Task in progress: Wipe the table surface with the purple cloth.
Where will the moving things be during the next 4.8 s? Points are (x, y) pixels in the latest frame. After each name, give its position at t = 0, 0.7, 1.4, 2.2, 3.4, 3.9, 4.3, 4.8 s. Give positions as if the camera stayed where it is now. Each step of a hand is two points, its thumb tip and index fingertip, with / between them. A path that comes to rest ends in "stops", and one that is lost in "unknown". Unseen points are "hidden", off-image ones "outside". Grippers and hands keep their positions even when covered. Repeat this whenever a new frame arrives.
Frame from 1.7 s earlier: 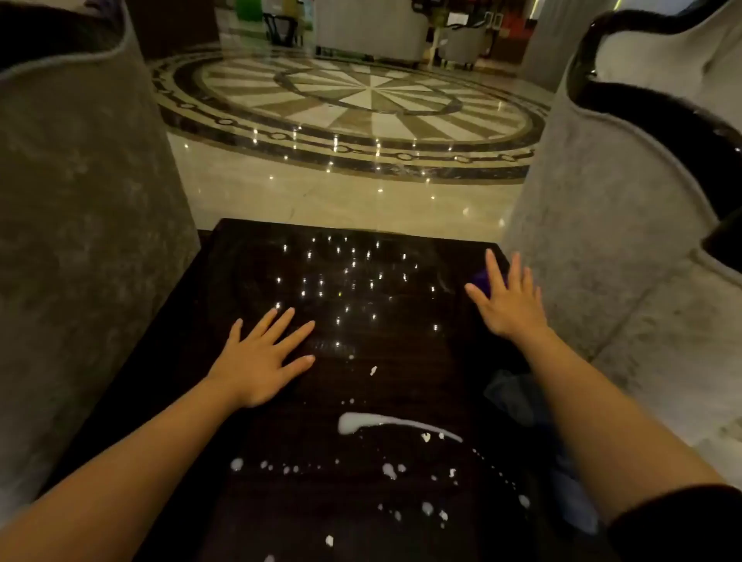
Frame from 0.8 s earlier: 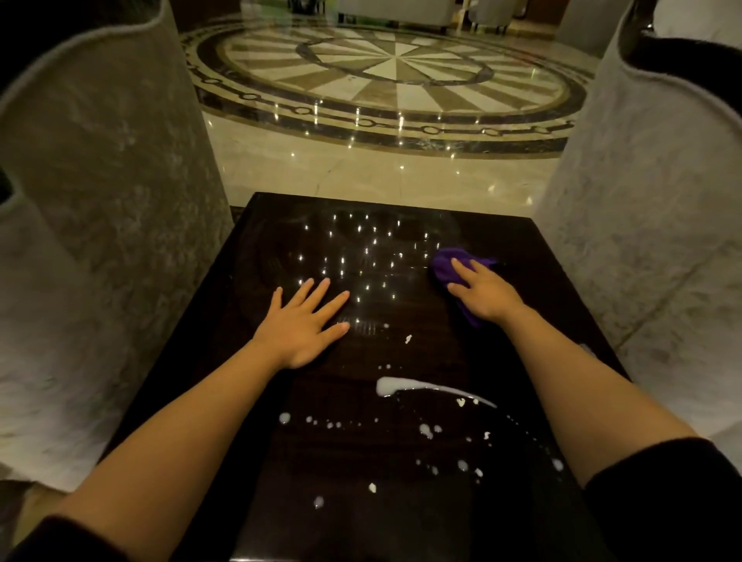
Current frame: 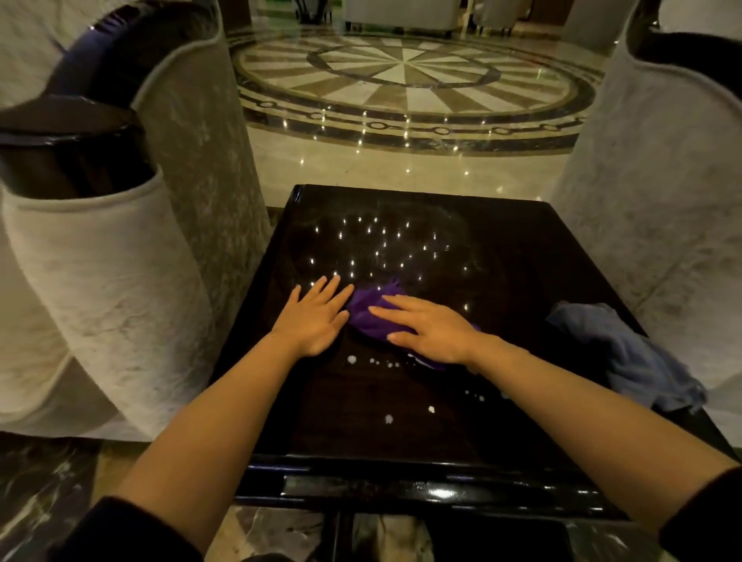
purple cloth: (383, 316) (380, 444) (551, 343) (486, 337) (461, 499) (475, 453) (482, 464) (486, 452)
left hand: (347, 308)/(349, 280) (360, 350)/(365, 315) (368, 359)/(372, 324) (369, 360)/(372, 326) (368, 360)/(371, 325) (387, 335)/(386, 303) (393, 340)/(394, 310) (394, 336)/(395, 307)
right hand: (386, 333)/(369, 303) (400, 459)/(362, 435) (560, 347)/(551, 312) (475, 321)/(475, 307) (458, 503)/(440, 473) (469, 448)/(450, 415) (478, 498)/(452, 434) (492, 539)/(485, 449)

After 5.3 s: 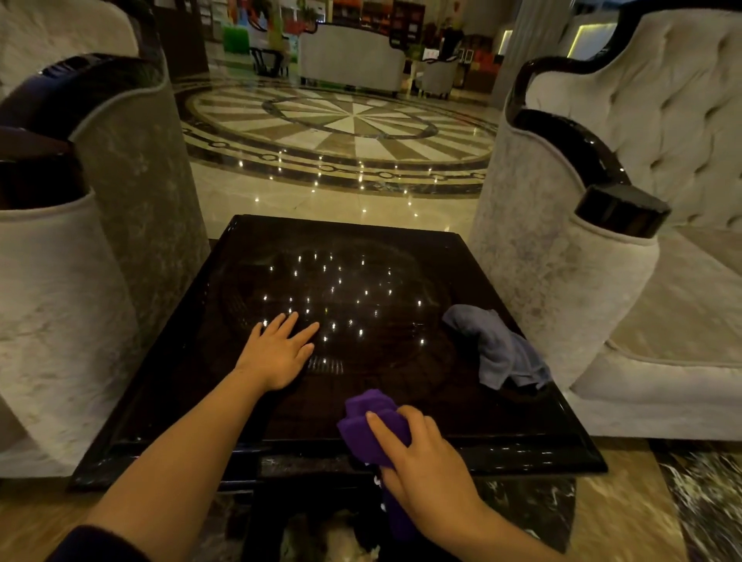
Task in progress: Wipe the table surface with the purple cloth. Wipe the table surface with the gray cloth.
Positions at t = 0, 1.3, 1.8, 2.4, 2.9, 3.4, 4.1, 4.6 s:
purple cloth: (374, 436) (408, 299) (357, 363) (353, 463) (437, 328) (454, 261) (456, 274) (456, 274)
gray cloth: (499, 346) (499, 346) (499, 346) (499, 346) (499, 346) (499, 346) (499, 346) (474, 332)
left hand: (311, 342)/(314, 318) (318, 333)/(319, 307) (319, 334)/(319, 309) (309, 340)/(308, 315) (320, 323)/(318, 297) (338, 301)/(336, 280) (337, 297)/(335, 275) (293, 321)/(293, 295)
right hand: (374, 459)/(364, 398) (406, 295)/(407, 280) (360, 375)/(344, 352) (360, 528)/(348, 484) (432, 320)/(430, 295) (453, 249)/(458, 239) (469, 296)/(472, 267) (464, 318)/(467, 301)

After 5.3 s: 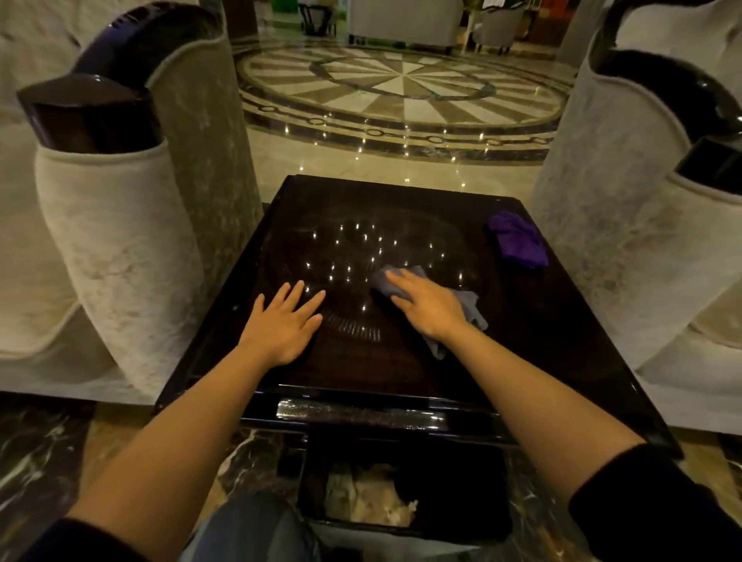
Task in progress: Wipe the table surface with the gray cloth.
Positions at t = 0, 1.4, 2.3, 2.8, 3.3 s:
gray cloth: (431, 308) (535, 326) (365, 375) (540, 292) (548, 299)
left hand: (317, 314)/(319, 286) (317, 312)/(319, 286) (314, 328)/(316, 287) (314, 313)/(316, 285) (320, 313)/(321, 286)
right hand: (391, 295)/(386, 269) (522, 318)/(536, 292) (374, 365)/(354, 327) (531, 283)/(547, 259) (508, 287)/(525, 260)

